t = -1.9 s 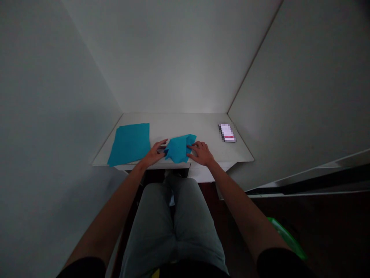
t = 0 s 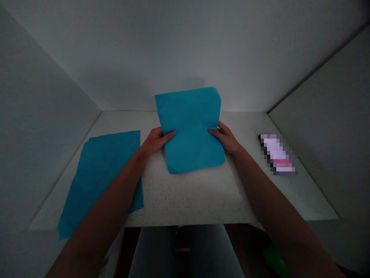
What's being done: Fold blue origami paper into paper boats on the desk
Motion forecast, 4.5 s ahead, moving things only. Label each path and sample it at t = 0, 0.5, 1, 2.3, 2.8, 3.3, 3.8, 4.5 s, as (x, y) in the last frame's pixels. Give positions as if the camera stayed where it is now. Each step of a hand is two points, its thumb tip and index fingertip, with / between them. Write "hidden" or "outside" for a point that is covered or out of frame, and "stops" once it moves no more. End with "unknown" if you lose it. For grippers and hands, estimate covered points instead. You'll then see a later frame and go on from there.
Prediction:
folded blue origami paper: (191, 130) (189, 144) (194, 125) (189, 142) (193, 143) (190, 154) (186, 140) (188, 146)
left hand: (175, 133)/(176, 129) (168, 129)/(170, 131) (166, 125)/(161, 125) (183, 146)/(183, 144) (176, 144)/(187, 143) (184, 153)/(188, 146) (183, 148)/(184, 142) (180, 141)/(180, 140)
right hand: (208, 131)/(206, 122) (211, 126)/(205, 129) (219, 122)/(221, 118) (195, 150)/(192, 137) (198, 139)/(199, 130) (200, 144)/(196, 139) (204, 138)/(200, 134) (204, 138)/(203, 132)

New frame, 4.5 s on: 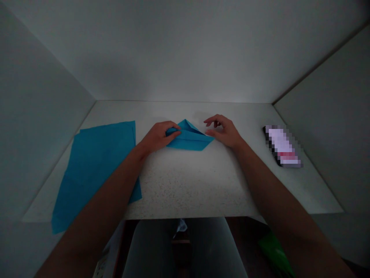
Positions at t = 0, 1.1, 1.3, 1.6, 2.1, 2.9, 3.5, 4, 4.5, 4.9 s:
folded blue origami paper: (188, 137) (193, 125) (190, 126) (192, 121) (190, 120) (189, 129) (183, 123) (184, 124) (184, 115) (186, 122)
left hand: (180, 132)/(180, 131) (177, 126)/(174, 123) (176, 124)/(172, 126) (174, 123)/(170, 118) (174, 122)/(169, 117) (169, 122)/(171, 119) (163, 119)/(166, 115) (164, 121)/(169, 116) (164, 116)/(168, 116) (166, 113)/(168, 115)
right hand: (205, 129)/(204, 123) (210, 123)/(213, 123) (206, 126)/(209, 124) (209, 121)/(210, 118) (212, 117)/(215, 113) (210, 129)/(209, 122) (204, 133)/(203, 127) (204, 132)/(205, 131) (209, 123)/(210, 122) (208, 126)/(209, 125)

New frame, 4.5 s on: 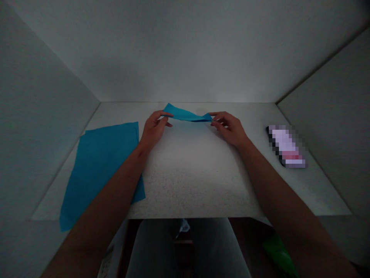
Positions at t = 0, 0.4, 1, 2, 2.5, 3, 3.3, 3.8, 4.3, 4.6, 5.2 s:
folded blue origami paper: (186, 116) (188, 122) (191, 123) (192, 128) (192, 128) (191, 130) (191, 132) (192, 134) stops
left hand: (167, 117)/(171, 116) (169, 114)/(171, 116) (173, 119)/(165, 106) (165, 114)/(170, 114) (172, 116)/(171, 117) (168, 114)/(171, 117) (170, 120)/(173, 117) (175, 119)/(173, 120) (175, 119)/(173, 120) (174, 120)/(174, 121) (173, 122)/(175, 121)
right hand: (211, 123)/(212, 123) (211, 126)/(211, 125) (211, 125)/(214, 113) (210, 123)/(212, 121) (210, 122)/(212, 122) (208, 124)/(210, 123) stops

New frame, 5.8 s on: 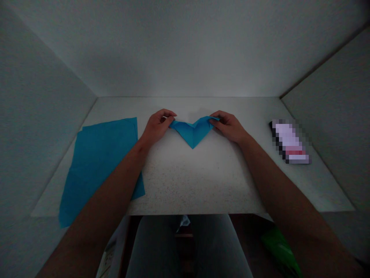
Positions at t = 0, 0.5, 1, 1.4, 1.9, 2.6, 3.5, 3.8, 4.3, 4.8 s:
folded blue origami paper: (193, 132) (193, 133) (193, 133) (194, 134) (193, 134) (193, 134) (194, 133) (194, 132) (195, 129) (187, 125)
left hand: (173, 118)/(175, 117) (173, 118)/(175, 117) (173, 119)/(176, 117) (174, 118)/(176, 117) (174, 119)/(176, 118) (174, 119)/(176, 118) (176, 117)/(176, 117) (179, 123)/(177, 117) (175, 114)/(174, 118) (169, 107)/(167, 111)

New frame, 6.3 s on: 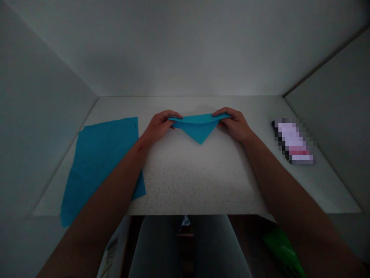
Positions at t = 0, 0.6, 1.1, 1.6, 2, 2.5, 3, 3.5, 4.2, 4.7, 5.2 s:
folded blue origami paper: (199, 127) (198, 126) (198, 107) (199, 110) (199, 111) (201, 116) (201, 113) (200, 121) (199, 125) (199, 128) (198, 128)
left hand: (175, 121)/(181, 119) (181, 126)/(182, 117) (179, 117)/(172, 116) (180, 120)/(175, 112) (181, 122)/(177, 117) (181, 117)/(178, 124) (184, 124)/(180, 112) (184, 120)/(182, 119) (184, 121)/(182, 119) (184, 123)/(181, 117) (184, 123)/(181, 122)
right hand: (215, 118)/(213, 116) (213, 125)/(209, 115) (215, 114)/(215, 117) (211, 121)/(212, 111) (211, 121)/(213, 109) (212, 117)/(213, 116) (215, 114)/(215, 113) (213, 116)/(213, 115) (212, 117)/(213, 115) (210, 119)/(211, 118) (210, 120)/(210, 121)

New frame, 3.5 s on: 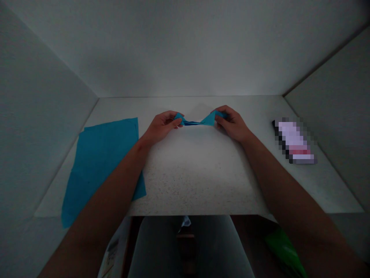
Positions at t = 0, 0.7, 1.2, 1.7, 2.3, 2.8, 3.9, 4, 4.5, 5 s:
folded blue origami paper: (200, 121) (199, 125) (199, 128) stops
right hand: (213, 116)/(213, 115) (212, 117)/(212, 115) (210, 119)/(211, 118) (210, 120)/(210, 121) (209, 121)/(209, 121) stops

